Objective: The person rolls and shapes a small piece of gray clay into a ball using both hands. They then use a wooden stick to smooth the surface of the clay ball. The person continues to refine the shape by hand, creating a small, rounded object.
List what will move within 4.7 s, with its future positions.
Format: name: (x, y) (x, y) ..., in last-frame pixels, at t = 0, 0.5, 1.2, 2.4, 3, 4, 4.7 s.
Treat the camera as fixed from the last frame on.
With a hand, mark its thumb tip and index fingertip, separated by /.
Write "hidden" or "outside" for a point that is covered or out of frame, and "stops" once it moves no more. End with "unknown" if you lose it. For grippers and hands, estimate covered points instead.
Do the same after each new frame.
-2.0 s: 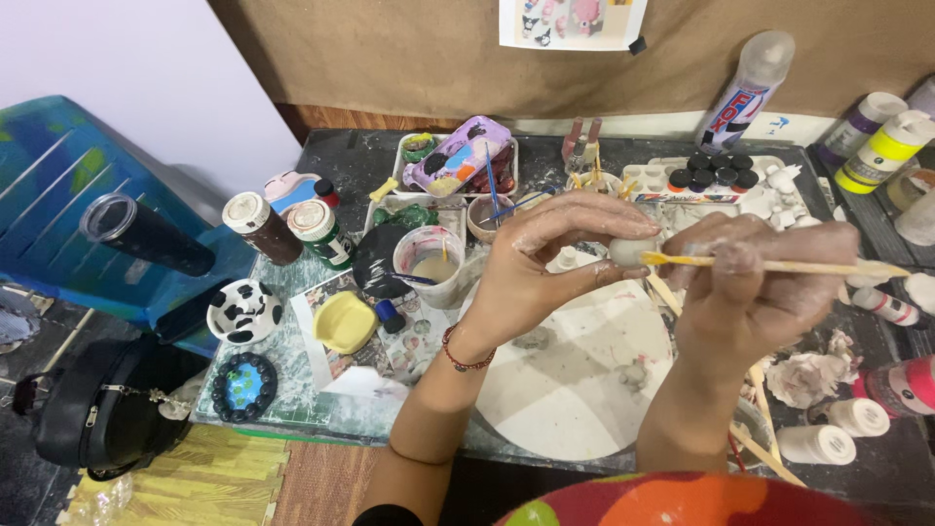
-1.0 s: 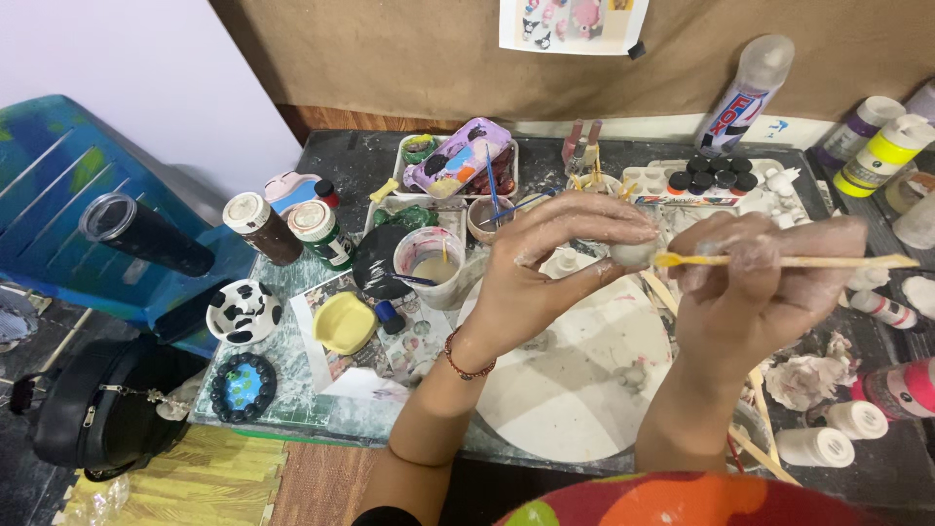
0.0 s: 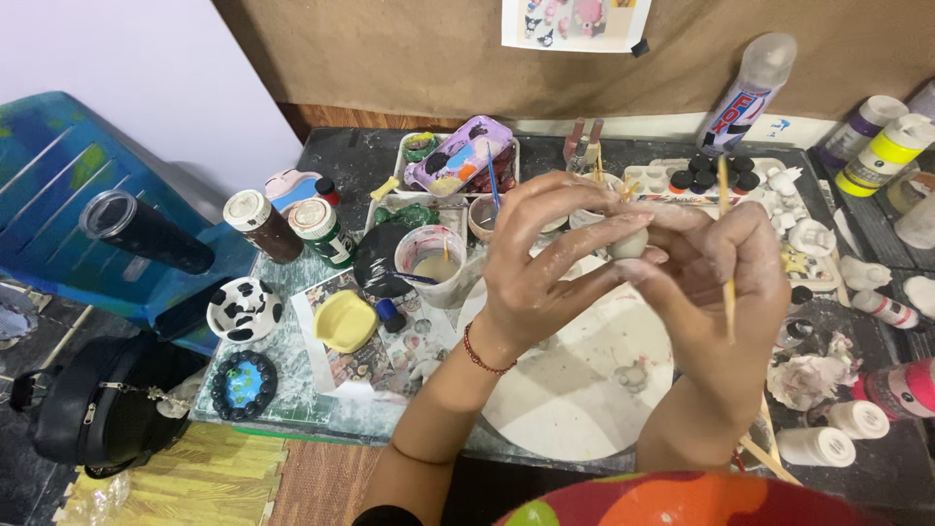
smooth gray clay ball: (628, 241) (635, 251) (647, 243) (647, 237) stops
wooden sculpting stick with yellow tip: (726, 248) (768, 251) (805, 286) (787, 258) (773, 276) (784, 264) (788, 265)
left hand: (644, 260)/(632, 218) (638, 279)/(636, 221) (620, 253)/(646, 228) (627, 255)/(651, 225) (630, 251)/(652, 221) (631, 250)/(647, 222) (622, 241)/(631, 223)
right hand: (636, 262)/(702, 265) (874, 296)/(749, 248) (815, 303)/(772, 282) (770, 241)/(778, 248) (753, 252)/(768, 255) (768, 236)/(776, 248) (768, 237)/(777, 246)

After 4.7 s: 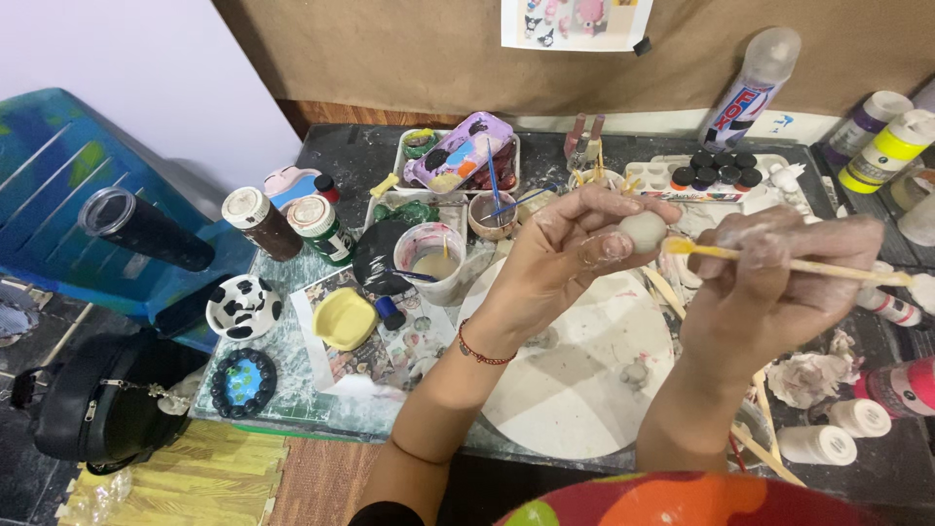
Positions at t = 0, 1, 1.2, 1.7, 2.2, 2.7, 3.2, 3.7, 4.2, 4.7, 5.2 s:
wooden sculpting stick with yellow tip: (786, 263) (769, 256) (782, 254) (770, 252) (778, 258) (776, 255) (765, 248) (798, 241) (796, 250) (774, 248) (776, 241)
left hand: (620, 240)/(629, 222) (607, 228)/(634, 220) (610, 223)/(633, 218) (607, 224)/(638, 216) (609, 215)/(648, 192) (606, 215)/(648, 203) (606, 206)/(651, 201) (625, 238)/(656, 197) (611, 224)/(648, 190) (617, 225)/(652, 195) (616, 223)/(647, 204)
right hand: (766, 235)/(775, 244) (754, 229)/(766, 241) (757, 231)/(768, 240) (741, 229)/(757, 243) (755, 228)/(771, 244) (746, 228)/(766, 242) (740, 221)/(756, 239) (788, 211)/(794, 237) (784, 219)/(790, 238) (758, 226)/(768, 239) (759, 219)/(766, 237)

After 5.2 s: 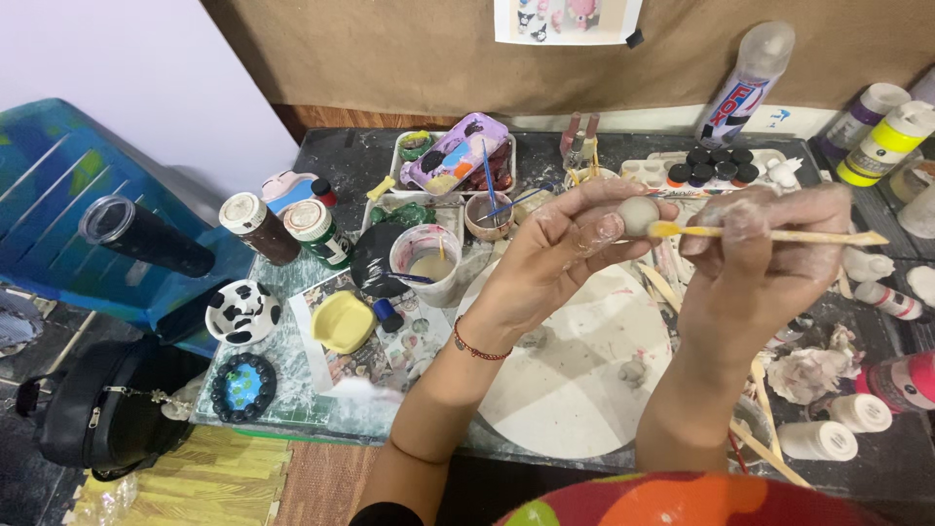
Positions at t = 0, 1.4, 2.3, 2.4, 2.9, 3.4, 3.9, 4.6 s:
smooth gray clay ball: (637, 216) (640, 224) (638, 219) (638, 221) (641, 217) (636, 220) (637, 221) (585, 193)
wooden sculpting stick with yellow tip: (767, 234) (774, 249) (768, 239) (781, 242) (794, 237) (776, 236) (762, 232) (629, 248)
left hand: (607, 219)/(637, 199) (614, 236)/(635, 207) (610, 228)/(635, 206) (610, 228)/(634, 206) (606, 217)/(645, 196) (608, 221)/(643, 202) (606, 219)/(642, 203) (559, 184)/(605, 167)
right hand: (749, 212)/(757, 230) (751, 223)/(769, 232) (744, 207)/(762, 227) (756, 211)/(771, 229) (787, 204)/(787, 226) (748, 207)/(765, 227) (737, 203)/(752, 227) (617, 269)/(636, 283)

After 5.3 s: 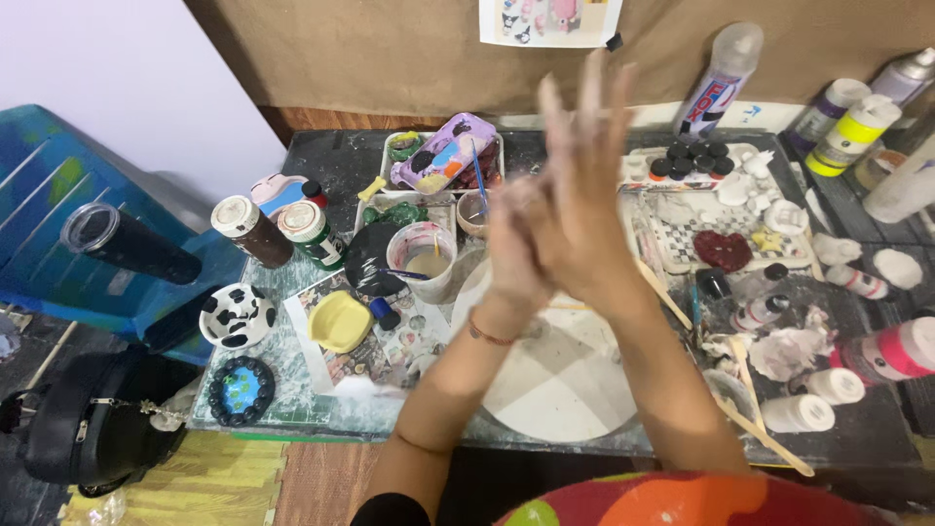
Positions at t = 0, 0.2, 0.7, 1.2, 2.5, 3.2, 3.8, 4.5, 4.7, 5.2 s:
small clear spray bottle: hidden hidden hidden hidden (554, 265) (554, 265) (554, 265) (563, 261) (606, 219) (658, 252)
small rough piece of gray clay: hidden hidden hidden hidden hidden hidden (508, 327) (540, 272) (550, 216) (554, 165)
irregular lump of gray clay: (531, 330) (531, 330) (531, 330) (531, 330) (531, 330) (541, 337) (548, 317) (533, 338) stops
left hand: (519, 175)/(578, 146) (474, 170)/(528, 126) (489, 204)/(519, 125) (516, 193)/(551, 108) (532, 357)/(526, 317) (543, 347)/(539, 337) (510, 314)/(515, 328) (527, 259)/(551, 265) (543, 225)/(566, 232) (554, 174)/(566, 181)
right hand: (519, 186)/(549, 107) (461, 189)/(464, 128) (567, 185)/(594, 71) (628, 227)/(691, 120) (562, 378)/(566, 351) (555, 330)/(559, 325) (557, 308)/(554, 309) (565, 279)/(576, 235) (588, 236)/(601, 193) (662, 255)/(708, 132)

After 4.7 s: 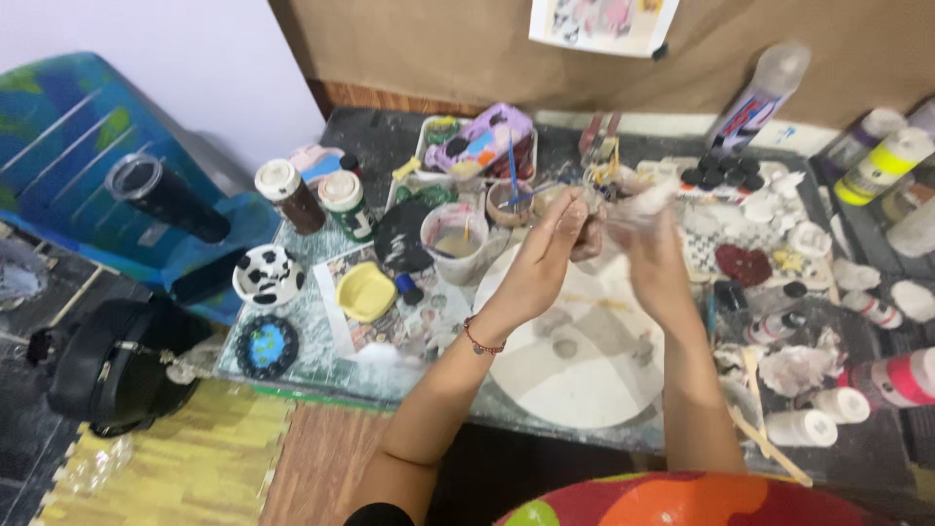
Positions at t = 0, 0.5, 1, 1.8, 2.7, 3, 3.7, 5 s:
small clear spray bottle: (636, 213) (695, 239) (681, 221) (689, 220) (598, 252) (608, 256) (608, 256) hidden
small rough piece of gray clay: (584, 205) (599, 153) (617, 149) (621, 143) (634, 163) (636, 171) (669, 197) (653, 190)
left hand: (578, 212)/(597, 221) (599, 160)/(607, 170) (604, 163)/(630, 129) (613, 167)/(637, 132) (619, 177)/(650, 161) (618, 182)/(656, 172) (641, 205)/(651, 231) (651, 195)/(661, 181)
right hand: (615, 229)/(632, 189) (696, 245)/(751, 133) (646, 218)/(691, 169) (652, 205)/(688, 178) (585, 270)/(597, 244) (625, 210)/(631, 195) (671, 222)/(676, 176) (723, 186)/(677, 151)

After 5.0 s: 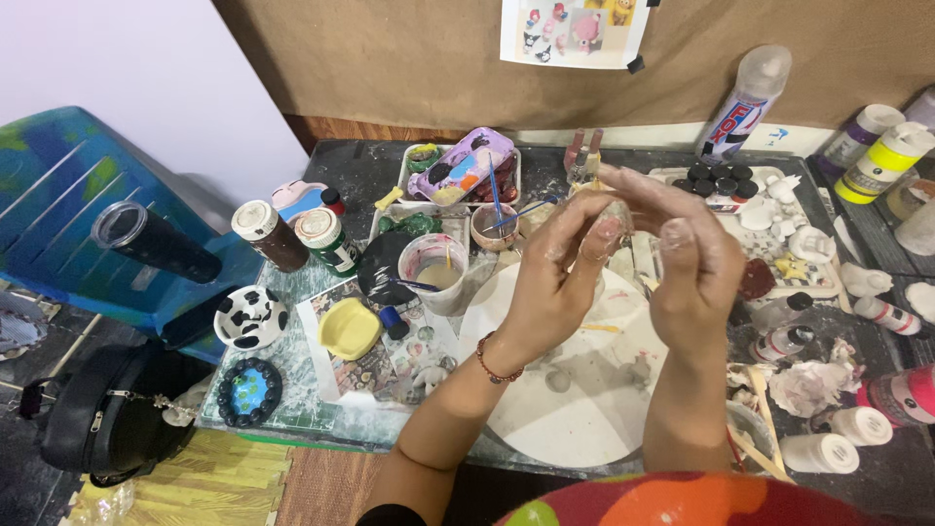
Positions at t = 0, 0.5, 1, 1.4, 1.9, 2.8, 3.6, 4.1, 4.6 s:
small rough piece of gray clay: (615, 221) (629, 222) (624, 228) (634, 240) (638, 251) (635, 229) (641, 239) (649, 229) (639, 228)
left hand: (612, 227)/(624, 210) (626, 233)/(631, 224) (601, 224)/(634, 249) (625, 240)/(647, 237) (625, 250)/(646, 242) (618, 234)/(644, 228) (620, 239)/(650, 257) (619, 229)/(625, 272) (628, 231)/(665, 246)
right hand: (683, 217)/(637, 178) (640, 224)/(614, 197) (641, 225)/(618, 211) (658, 246)/(641, 184) (637, 253)/(639, 205) (655, 234)/(639, 195) (654, 265)/(637, 204) (653, 236)/(647, 204) (657, 223)/(660, 215)

